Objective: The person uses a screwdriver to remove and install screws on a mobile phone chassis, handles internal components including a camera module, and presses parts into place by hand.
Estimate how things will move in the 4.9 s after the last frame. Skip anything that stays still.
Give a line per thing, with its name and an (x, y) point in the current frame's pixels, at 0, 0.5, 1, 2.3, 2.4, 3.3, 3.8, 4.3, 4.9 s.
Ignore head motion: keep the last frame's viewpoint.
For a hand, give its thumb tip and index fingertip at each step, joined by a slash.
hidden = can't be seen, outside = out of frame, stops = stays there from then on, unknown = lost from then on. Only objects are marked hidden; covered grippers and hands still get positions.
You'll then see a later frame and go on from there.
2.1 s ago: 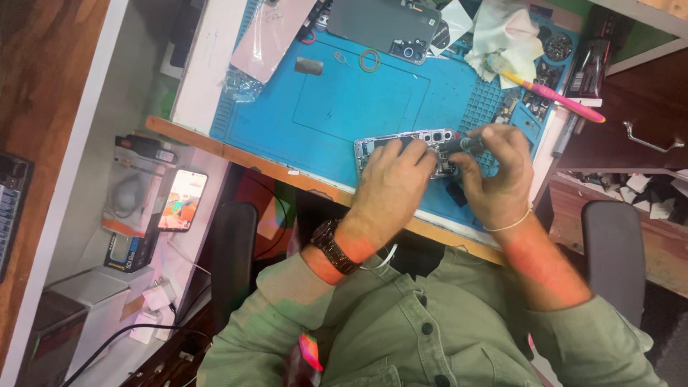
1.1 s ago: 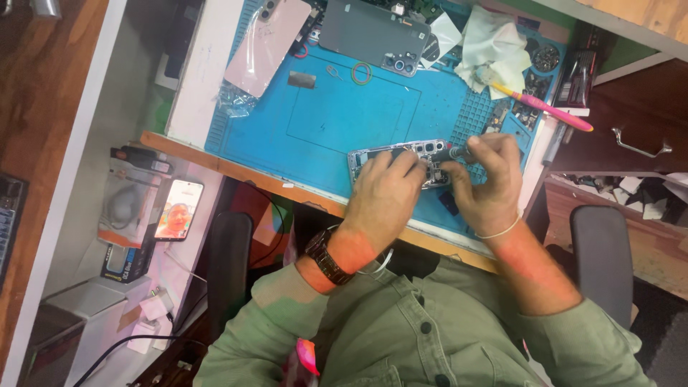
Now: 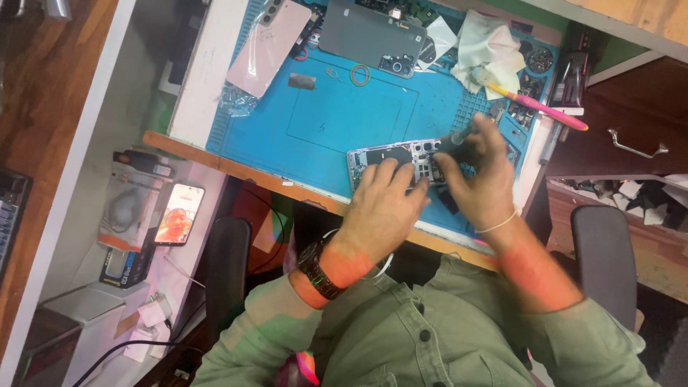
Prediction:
grey precision screwdriver: (460, 137) (479, 98) (489, 103) (480, 156) (478, 157) (480, 155) (478, 156) (476, 157) (466, 153)
right hand: (441, 159)/(479, 116) (461, 113)/(515, 75) (470, 112)/(531, 80) (464, 170)/(517, 124) (461, 172)/(514, 126) (464, 168)/(517, 128) (464, 168)/(520, 126) (461, 170)/(517, 129) (451, 163)/(499, 119)

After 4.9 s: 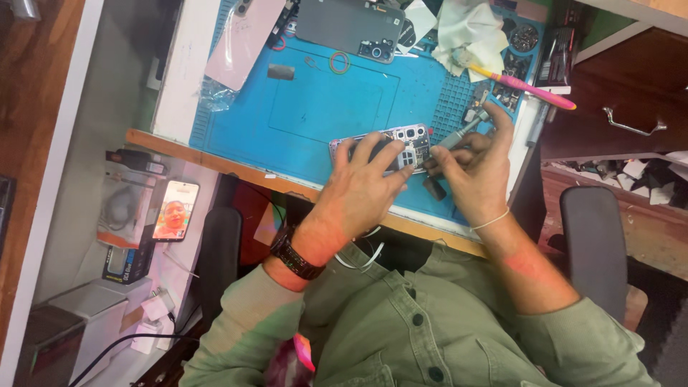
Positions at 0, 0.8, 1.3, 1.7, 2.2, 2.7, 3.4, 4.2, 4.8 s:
grey precision screwdriver: (453, 140) (427, 162) (433, 164) (434, 160) (436, 158) (475, 138) stops
left hand: (401, 192)/(410, 171) (402, 183)/(411, 167) (403, 184)/(411, 169) (401, 184)/(408, 167) (401, 185)/(409, 168) (409, 193)/(409, 167) (420, 198)/(417, 162) stops
right hand: (438, 150)/(484, 104) (430, 175)/(447, 152) (437, 169)/(450, 152) (442, 169)/(452, 150) (441, 169)/(451, 148) (461, 153)/(514, 115) (467, 146)/(523, 109) stops

